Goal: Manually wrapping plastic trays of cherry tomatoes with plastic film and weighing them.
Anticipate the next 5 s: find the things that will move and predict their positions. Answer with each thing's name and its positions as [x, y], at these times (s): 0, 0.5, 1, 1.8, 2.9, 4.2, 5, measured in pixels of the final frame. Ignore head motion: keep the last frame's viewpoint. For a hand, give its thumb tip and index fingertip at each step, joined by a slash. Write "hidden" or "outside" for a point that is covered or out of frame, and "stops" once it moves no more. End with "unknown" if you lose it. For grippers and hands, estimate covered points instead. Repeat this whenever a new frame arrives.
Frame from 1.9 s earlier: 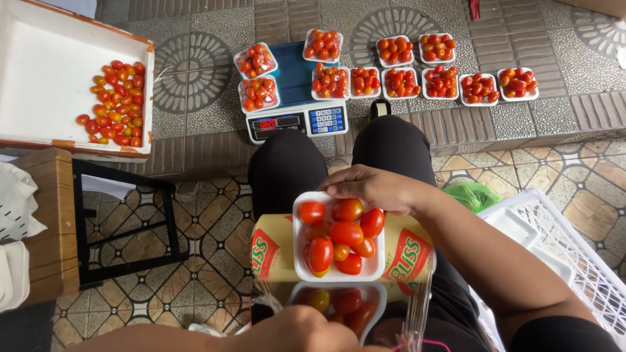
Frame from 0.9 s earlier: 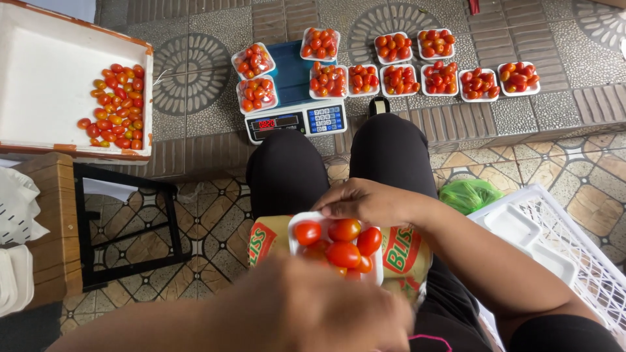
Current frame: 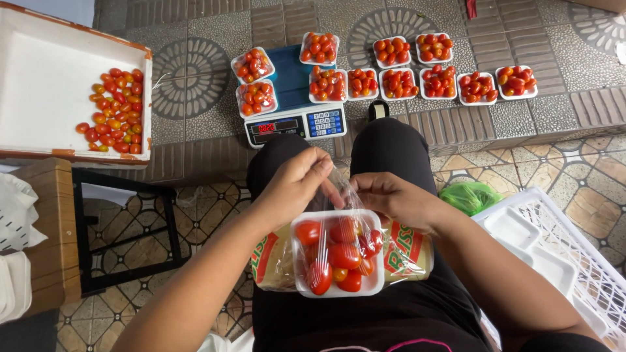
left hand: [332, 161]/[338, 173] [337, 165]/[342, 178] [336, 166]/[333, 181] [337, 165]/[344, 179] [305, 210]/[296, 212] [311, 196]/[310, 206] [306, 225]/[317, 222]
right hand: [353, 199]/[343, 208] [368, 210]/[377, 202] [399, 211]/[406, 218] [389, 171]/[390, 171] [361, 191]/[356, 209] [359, 179]/[359, 203] [362, 225]/[356, 228]

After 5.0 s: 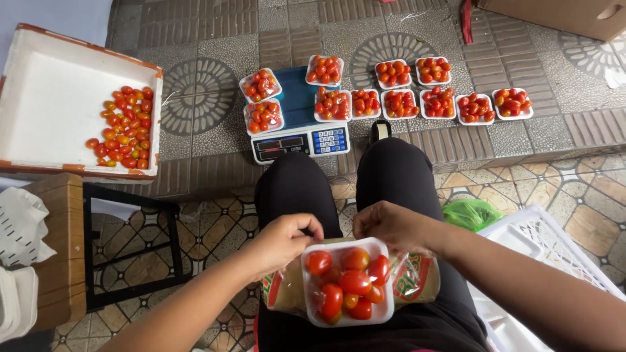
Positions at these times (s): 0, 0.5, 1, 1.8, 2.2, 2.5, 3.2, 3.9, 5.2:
white tray of cherry tomatoes: [347, 282] [347, 270] [348, 258] [346, 297] [353, 313] [353, 306] [355, 283] [357, 274] [360, 291]
yellow Bliss plastic film roll: [350, 274] [350, 274] [350, 274] [350, 274] [350, 274] [350, 274] [344, 215] [337, 215] [337, 215]

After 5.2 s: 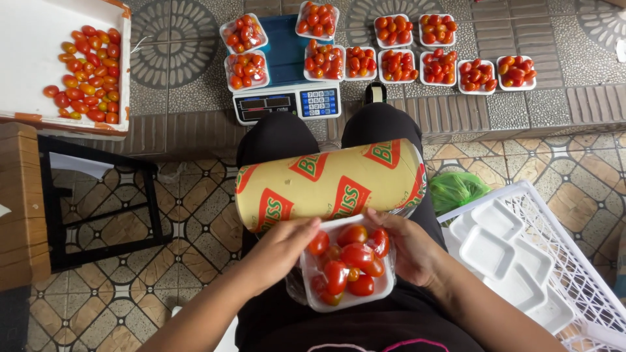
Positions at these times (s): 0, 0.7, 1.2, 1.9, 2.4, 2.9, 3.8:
white tray of cherry tomatoes: [346, 262] [339, 258] [339, 256] [327, 258] [328, 259] [326, 265] [324, 271]
teal-handled cutter knife: hidden hidden hidden [423, 179] [531, 175] [417, 197] [464, 200]
left hand: [318, 222]/[326, 235] [282, 213]/[347, 222] [316, 211]/[330, 223] [308, 211]/[315, 226] [309, 213]/[313, 226] [308, 216]/[306, 230] [306, 214]/[309, 234]
right hand: [368, 213]/[347, 215] [365, 211]/[348, 211] [436, 187]/[431, 205] [407, 188]/[400, 173] [556, 206]/[547, 193] [456, 199]/[442, 189] [482, 194]/[479, 194]

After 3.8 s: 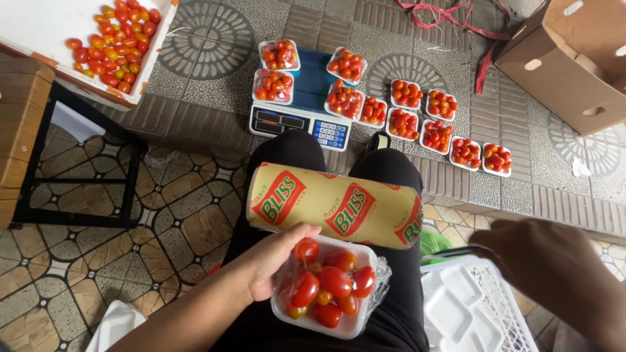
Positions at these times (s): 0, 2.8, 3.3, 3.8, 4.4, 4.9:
white tray of cherry tomatoes: [326, 286] hidden hidden [308, 230] [344, 300] [346, 300]
yellow Bliss plastic film roll: [335, 206] hidden hidden [373, 254] [347, 253] [347, 253]

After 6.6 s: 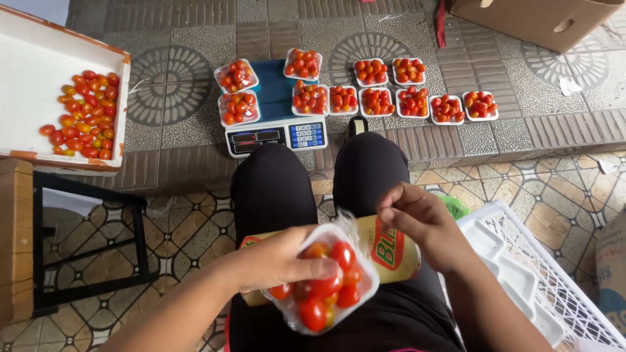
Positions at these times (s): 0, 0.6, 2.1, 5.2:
white tray of cherry tomatoes: [323, 279] [353, 276] [354, 270] [308, 215]
left hand: [338, 266]/[343, 246] [358, 269]/[366, 241] [352, 264]/[359, 234] [268, 197]/[275, 178]
right hand: [384, 214]/[385, 212] [369, 221]/[375, 226] [410, 195]/[412, 187] [281, 235]/[237, 223]

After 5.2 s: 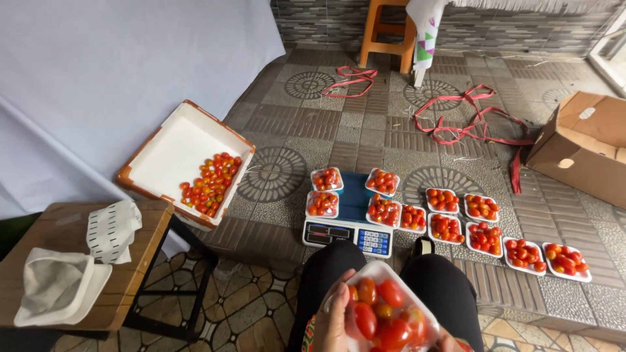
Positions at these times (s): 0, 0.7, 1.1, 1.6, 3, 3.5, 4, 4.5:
white tray of cherry tomatoes: [383, 313] [418, 322] [405, 306] [389, 297] [399, 319] [408, 324] [395, 323] [393, 321]
left hand: [345, 287]/[352, 272] [392, 302]/[412, 295] [351, 287]/[406, 287] [337, 289]/[385, 272] [353, 291]/[392, 295] [360, 294]/[399, 296] [334, 295]/[402, 305] [330, 294]/[389, 298]
right hand: [374, 316]/[334, 297] [433, 271]/[414, 277] [452, 294]/[427, 278] [435, 299]/[422, 287] [464, 299]/[465, 286] [476, 292]/[496, 286] [471, 302]/[471, 315] [449, 290]/[444, 292]

